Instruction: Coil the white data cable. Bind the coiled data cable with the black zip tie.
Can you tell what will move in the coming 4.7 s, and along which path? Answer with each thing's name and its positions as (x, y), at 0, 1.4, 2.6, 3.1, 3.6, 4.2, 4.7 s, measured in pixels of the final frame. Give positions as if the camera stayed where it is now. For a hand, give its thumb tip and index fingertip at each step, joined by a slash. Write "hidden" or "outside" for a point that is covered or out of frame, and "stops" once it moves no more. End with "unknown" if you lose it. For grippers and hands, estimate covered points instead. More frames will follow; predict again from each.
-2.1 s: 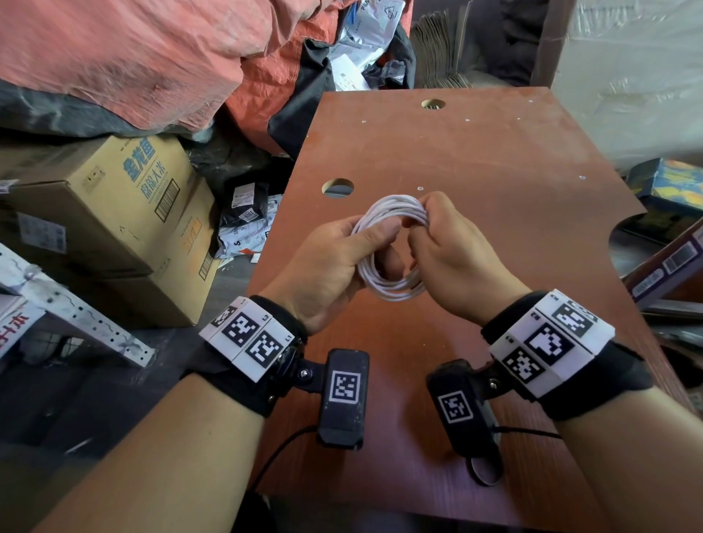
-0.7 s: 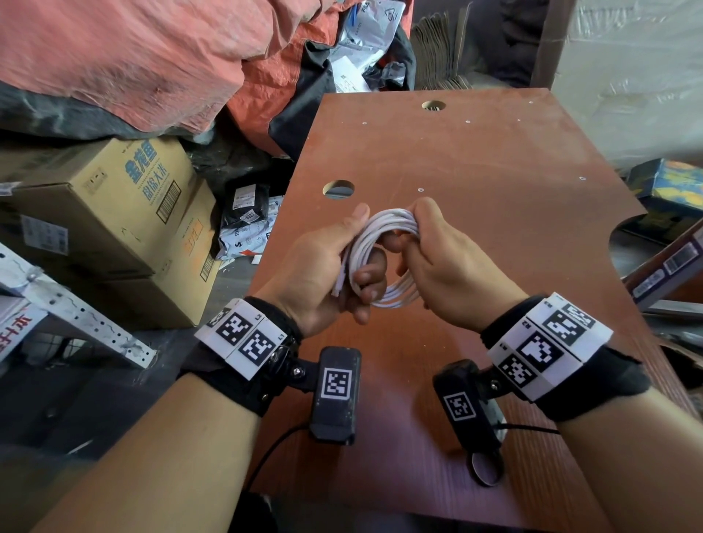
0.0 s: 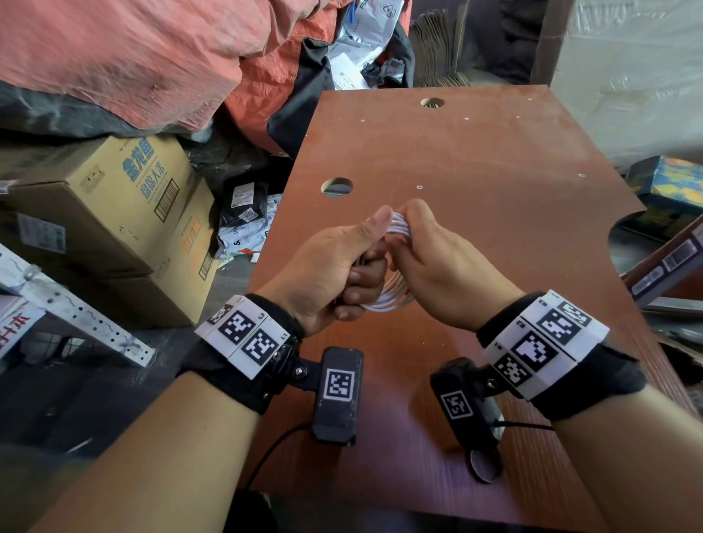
white data cable: (389, 262) (414, 346) (393, 393) (379, 377) (367, 319) (375, 287) (390, 271)
black zip tie strap: (483, 466) hidden hidden (461, 458) (426, 353) (418, 297) (408, 281)
left hand: (387, 209)/(368, 257) (414, 291)/(390, 341) (390, 323)/(367, 383) (372, 307)/(349, 367) (356, 263)/(341, 308) (371, 239)/(354, 277) (386, 231)/(378, 262)
right hand: (388, 234)/(398, 237) (431, 329)/(449, 354) (426, 400)/(431, 429) (431, 384)/(432, 400) (417, 333)/(414, 312) (414, 282)/(404, 253) (420, 272)/(407, 239)

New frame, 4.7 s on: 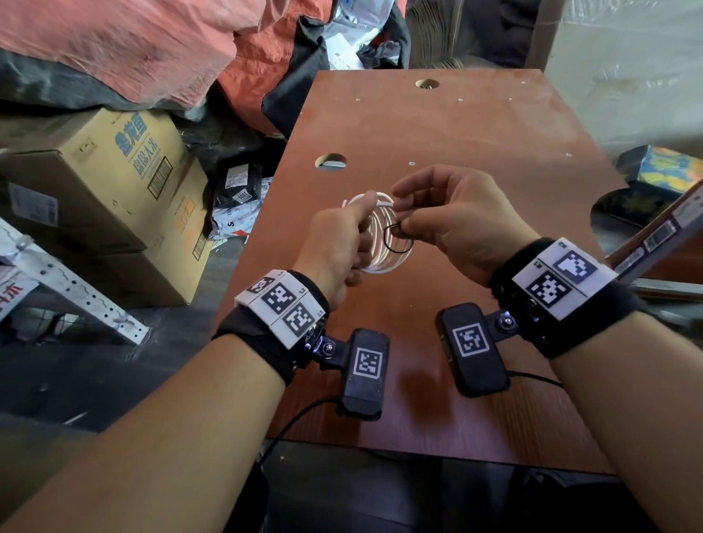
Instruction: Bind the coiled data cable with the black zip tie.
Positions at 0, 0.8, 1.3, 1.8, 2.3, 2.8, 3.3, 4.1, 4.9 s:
white data cable: (380, 232) (363, 230) (358, 225) (363, 228) (358, 226) (367, 229) (375, 235) (382, 243) (398, 256)
black zip tie strap: (397, 237) (383, 232) (375, 225) (385, 222) (382, 217) (417, 197) (408, 209) (413, 223) (414, 230)
left hand: (377, 194)/(368, 222) (382, 227)/(363, 226) (378, 222)/(355, 225) (384, 226)/(359, 229) (373, 219)/(353, 224) (377, 194)/(369, 227) (383, 191)/(365, 236) (370, 188)/(383, 248) (392, 236)/(389, 246)
right hand: (408, 234)/(397, 201) (391, 229)/(394, 208) (383, 229)/(390, 222) (395, 223)/(399, 221) (382, 215)/(387, 200) (410, 180)/(413, 183) (386, 230)/(395, 189) (392, 232)/(388, 225) (404, 235)/(396, 236)

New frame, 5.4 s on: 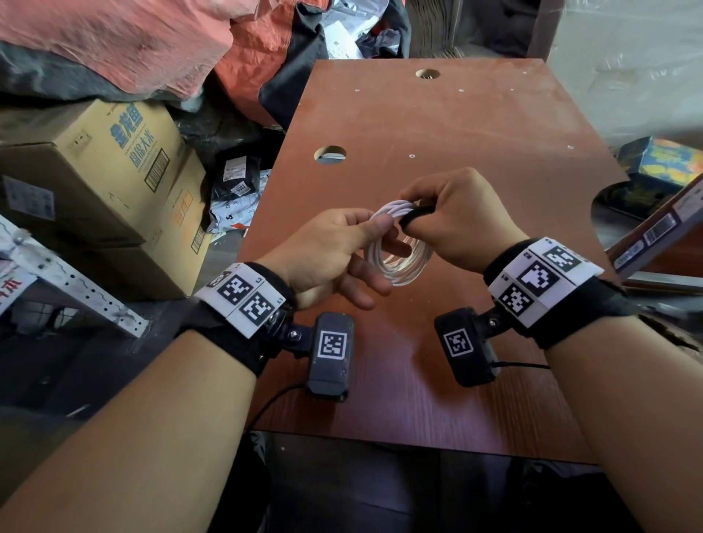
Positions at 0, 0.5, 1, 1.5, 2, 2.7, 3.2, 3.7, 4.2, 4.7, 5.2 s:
white data cable: (398, 243) (394, 241) (384, 218) (382, 214) (388, 219) (379, 195) (375, 188) (378, 189) (378, 188) (373, 189) (367, 185)
black zip tie strap: (414, 214) (416, 215) (418, 191) (410, 198) (379, 184) (381, 196) (385, 205) (389, 201) (402, 209) (377, 205) (376, 196)
left hand: (390, 218)/(398, 238) (382, 200)/(400, 236) (369, 188)/(377, 215) (367, 186)/(376, 212) (382, 189)/(388, 217) (379, 186)/(385, 199) (389, 194)/(391, 219) (393, 205)/(403, 197) (393, 206)/(388, 202) (388, 201)/(393, 210) (375, 201)/(390, 202)
right hand: (402, 214)/(393, 214) (409, 220)/(390, 211) (411, 204)/(399, 182) (418, 182)/(402, 181) (385, 185)/(397, 181) (376, 191)/(390, 209) (378, 197)/(388, 207) (387, 201)/(398, 208) (392, 198)/(401, 208) (385, 195)/(388, 211) (391, 205)/(392, 206)

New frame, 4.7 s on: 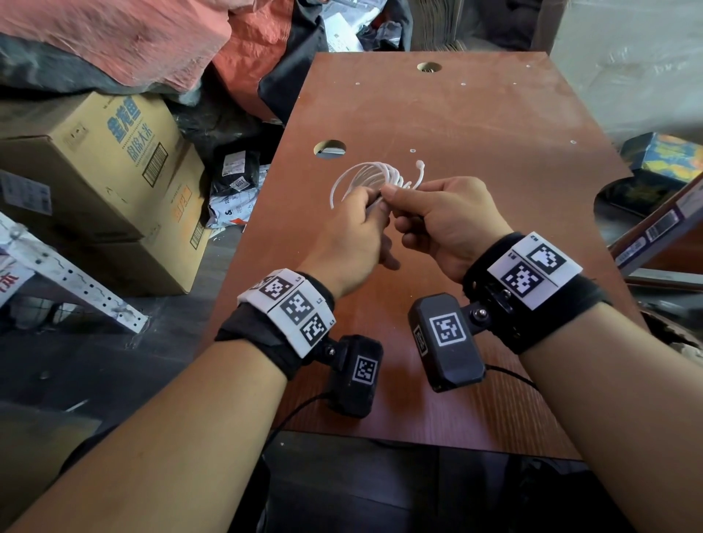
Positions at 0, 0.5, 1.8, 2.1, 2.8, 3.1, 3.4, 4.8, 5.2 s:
white data cable: (372, 184) (366, 180) (388, 201) (385, 199) (384, 188) (385, 188) (388, 191) (386, 205) (383, 205)
black zip tie strap: (377, 200) (376, 191) (375, 191) (371, 189) (371, 185) (371, 186) (371, 186) (373, 188) (349, 194)
left hand: (387, 196)/(393, 205) (375, 196)/(390, 197) (368, 178)/(387, 193) (363, 183)/(383, 193) (366, 185)/(385, 175) (368, 184)/(378, 189) (368, 184)/(372, 191) (378, 188)/(388, 198) (362, 197)/(372, 204)
right hand: (385, 190)/(388, 206) (391, 200)/(392, 201) (379, 195)/(390, 205) (378, 194)/(392, 201) (376, 193)/(378, 206) (379, 193)/(380, 206) (378, 191)/(380, 208) (386, 196)/(380, 202) (404, 177)/(415, 168)

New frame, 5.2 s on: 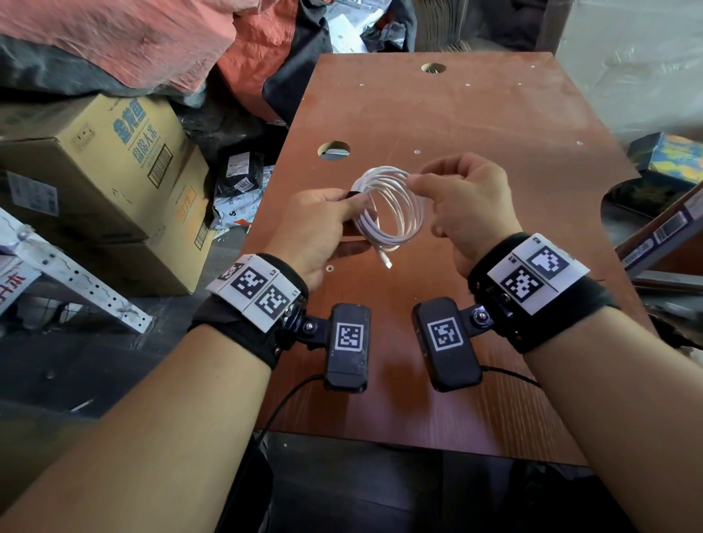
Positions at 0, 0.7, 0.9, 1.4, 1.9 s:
white data cable: (388, 207) (387, 220) (386, 223) (383, 246) (371, 256)
black zip tie strap: (354, 196) (360, 202) (358, 197) (364, 222) (355, 233)
left hand: (366, 199)/(376, 206) (364, 203)/(376, 212) (365, 203)/(371, 210) (374, 251)/(358, 230) (356, 256)/(349, 243)
right hand: (409, 179)/(420, 170) (399, 178)/(383, 200) (398, 191)/(389, 208) (393, 225)/(399, 241) (381, 234)/(392, 248)

